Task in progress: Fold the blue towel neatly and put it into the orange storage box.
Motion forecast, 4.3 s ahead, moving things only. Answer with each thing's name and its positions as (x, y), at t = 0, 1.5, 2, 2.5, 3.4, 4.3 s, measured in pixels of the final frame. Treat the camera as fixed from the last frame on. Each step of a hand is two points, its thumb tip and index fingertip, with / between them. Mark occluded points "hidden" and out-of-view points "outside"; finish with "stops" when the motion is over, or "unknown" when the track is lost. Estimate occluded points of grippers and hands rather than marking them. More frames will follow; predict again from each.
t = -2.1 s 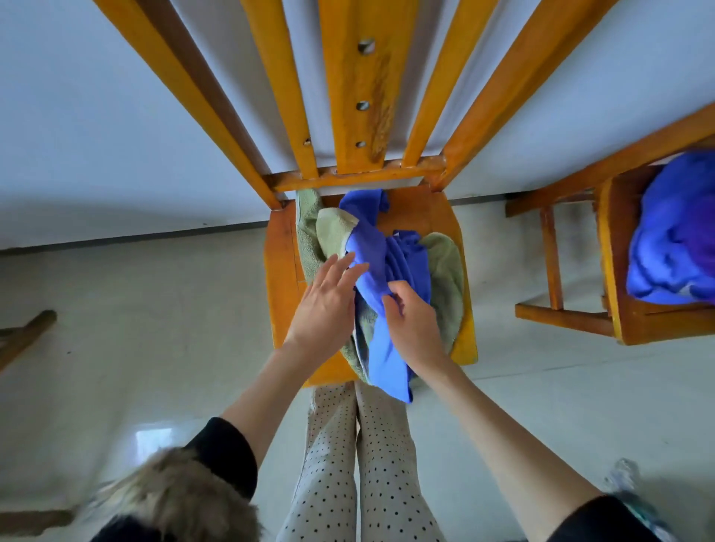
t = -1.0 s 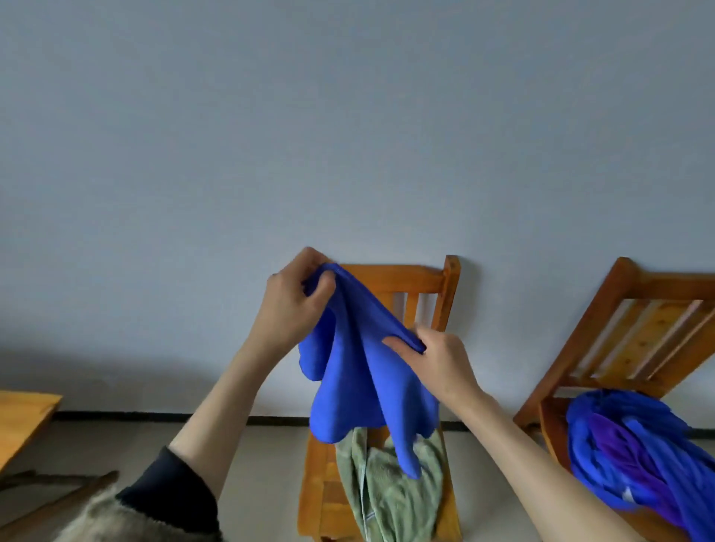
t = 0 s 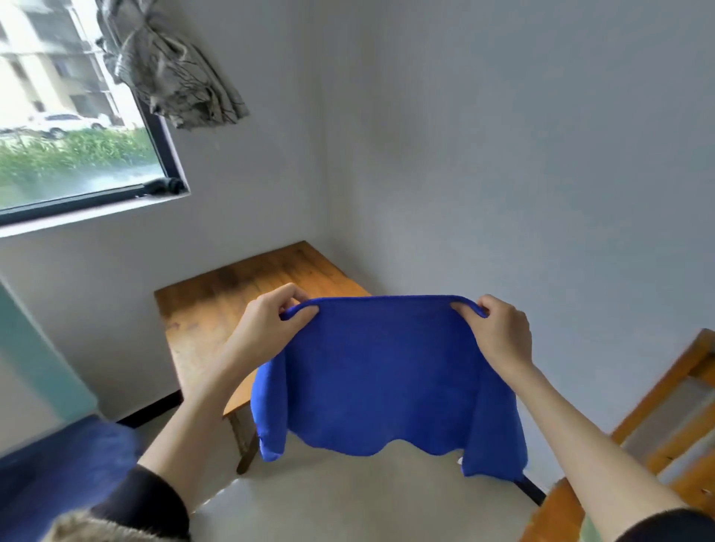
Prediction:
blue towel: (385, 374) (270, 295) (268, 296) (267, 306) (252, 309) (256, 314)
left hand: (315, 303)/(312, 311) (204, 287)/(206, 287) (196, 282)/(200, 284) (200, 314)/(199, 311) (183, 313)/(190, 302) (197, 314)/(191, 310)
right hand: (457, 300)/(486, 324) (308, 244)/(322, 248) (295, 254)/(302, 257) (263, 285)/(267, 287) (239, 321)/(242, 311) (239, 321)/(241, 310)

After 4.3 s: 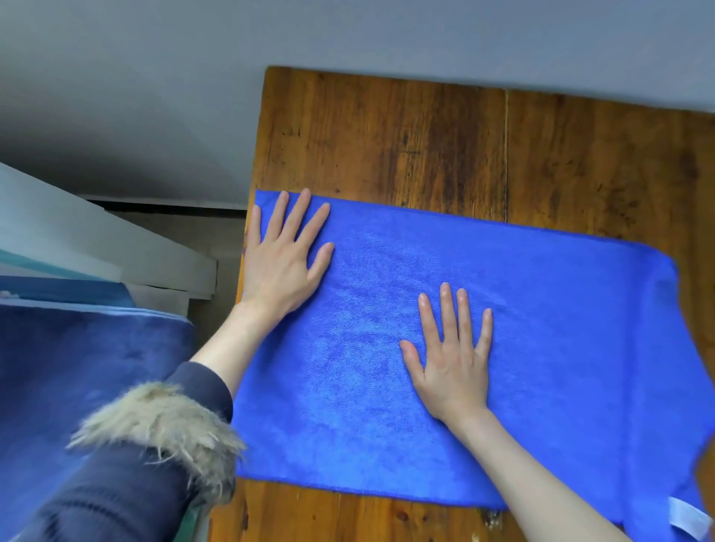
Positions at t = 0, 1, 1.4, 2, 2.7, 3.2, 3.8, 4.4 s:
blue towel: (456, 358) (431, 352) (490, 360) (489, 356) (511, 359) (523, 365) (505, 359) (502, 365)
left hand: (327, 244)/(321, 207) (571, 361)/(573, 321) (581, 360)/(571, 316) (580, 360)/(570, 315) (580, 359)/(569, 314) (584, 358)/(571, 317) (648, 354)/(621, 355) (671, 363)/(659, 352)
right hand: (406, 337)/(426, 295) (681, 381)/(700, 364) outside outside outside (709, 346)/(690, 336) (664, 441)/(674, 438) (698, 433)/(704, 441)

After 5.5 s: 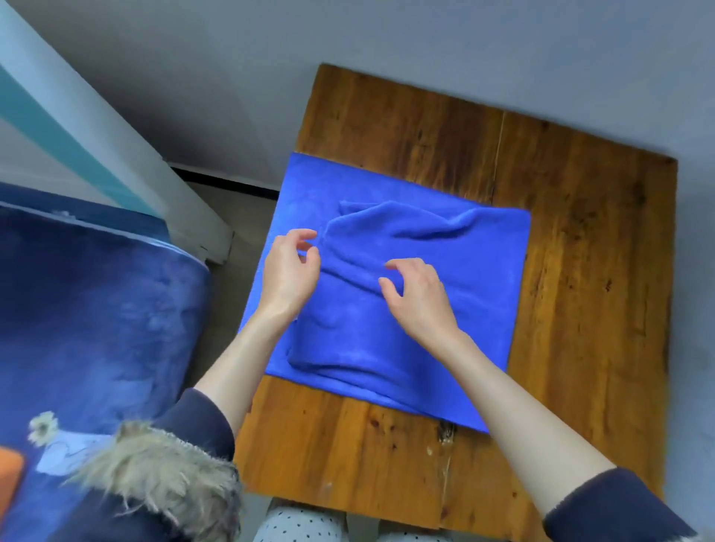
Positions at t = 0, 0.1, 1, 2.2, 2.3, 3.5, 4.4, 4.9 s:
blue towel: (391, 291) (386, 290) (441, 307) (473, 374) (478, 374) (471, 358) (528, 362) outside
left hand: (310, 246)/(313, 229) (330, 271)/(333, 253) (466, 329)/(442, 299) (408, 288)/(399, 280) (408, 281)/(395, 279) (392, 230)/(389, 227) (416, 198)/(414, 204) outside
right hand: (383, 277)/(387, 263) (415, 269)/(425, 247) (508, 353)/(528, 328) (540, 318)/(558, 327) (565, 312)/(574, 316) (562, 252)/(560, 253) outside/(712, 296) outside

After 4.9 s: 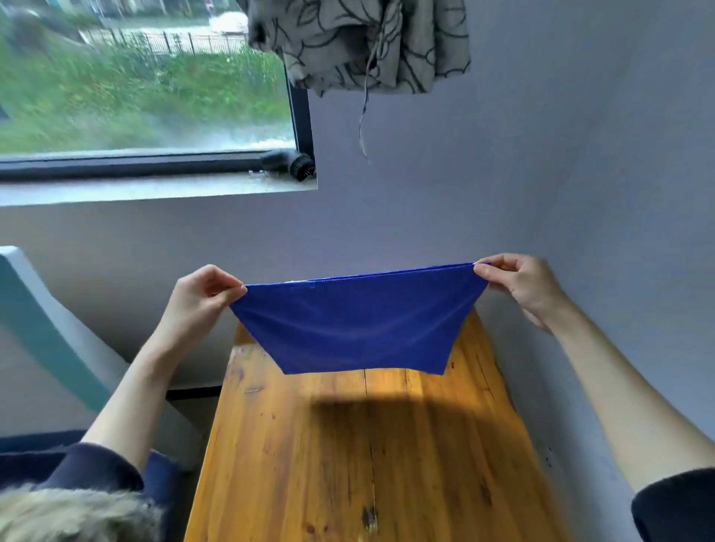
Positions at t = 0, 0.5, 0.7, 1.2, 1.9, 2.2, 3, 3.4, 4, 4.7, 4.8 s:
blue towel: (363, 322) (345, 352) (339, 362) (318, 328) (324, 325) (328, 289) (348, 468) (346, 442) (347, 432) stops
left hand: (242, 290)/(243, 288) (211, 280)/(221, 268) (203, 283)/(215, 280) (200, 295)/(207, 295) (223, 266)/(229, 265) (222, 280)/(229, 277) (249, 527)/(252, 529) (260, 432)/(267, 430) (276, 393)/(280, 391) (278, 387)/(281, 383) (279, 386)/(281, 383)
right hand: (474, 268)/(471, 268) (472, 244)/(472, 246) (459, 249)/(461, 249) (442, 258)/(433, 264) (434, 250)/(429, 254) (445, 251)/(438, 251) (453, 505)/(448, 510) (438, 424)/(434, 424) (422, 383)/(417, 383) stops

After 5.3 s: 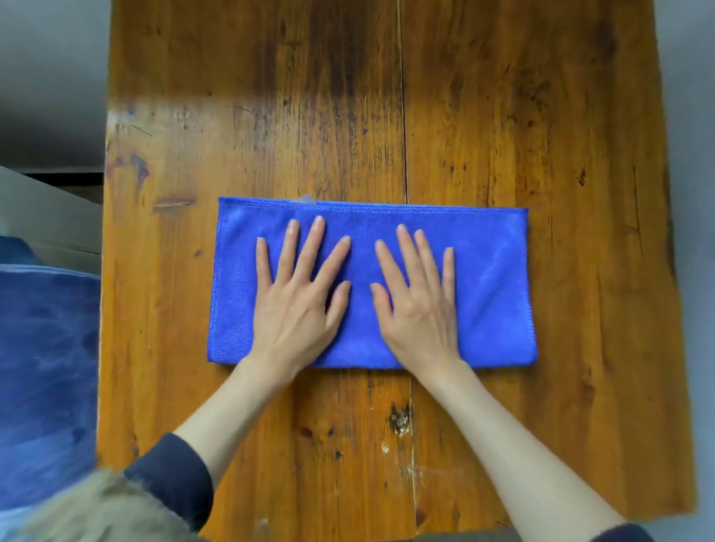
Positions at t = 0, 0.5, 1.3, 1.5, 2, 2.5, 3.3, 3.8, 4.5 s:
blue towel: (371, 285) (371, 285) (380, 285) (371, 283) (343, 271) (361, 281) (428, 287) (435, 289) (432, 296)
left hand: (346, 282)/(342, 240) (269, 256)/(266, 213) (230, 279)/(218, 279) (221, 265)/(214, 272) (195, 242)/(204, 221) (226, 241)/(236, 208) (471, 297)/(472, 268) (477, 292)/(485, 276) (412, 306)/(396, 271)
right hand: (374, 281)/(381, 242) (467, 259)/(485, 217) (355, 293)/(375, 247) (350, 289)/(373, 241) (337, 297)/(361, 249) (341, 295)/(358, 247) (515, 348)/(494, 330) (505, 332)/(489, 326) (496, 327)/(497, 331)

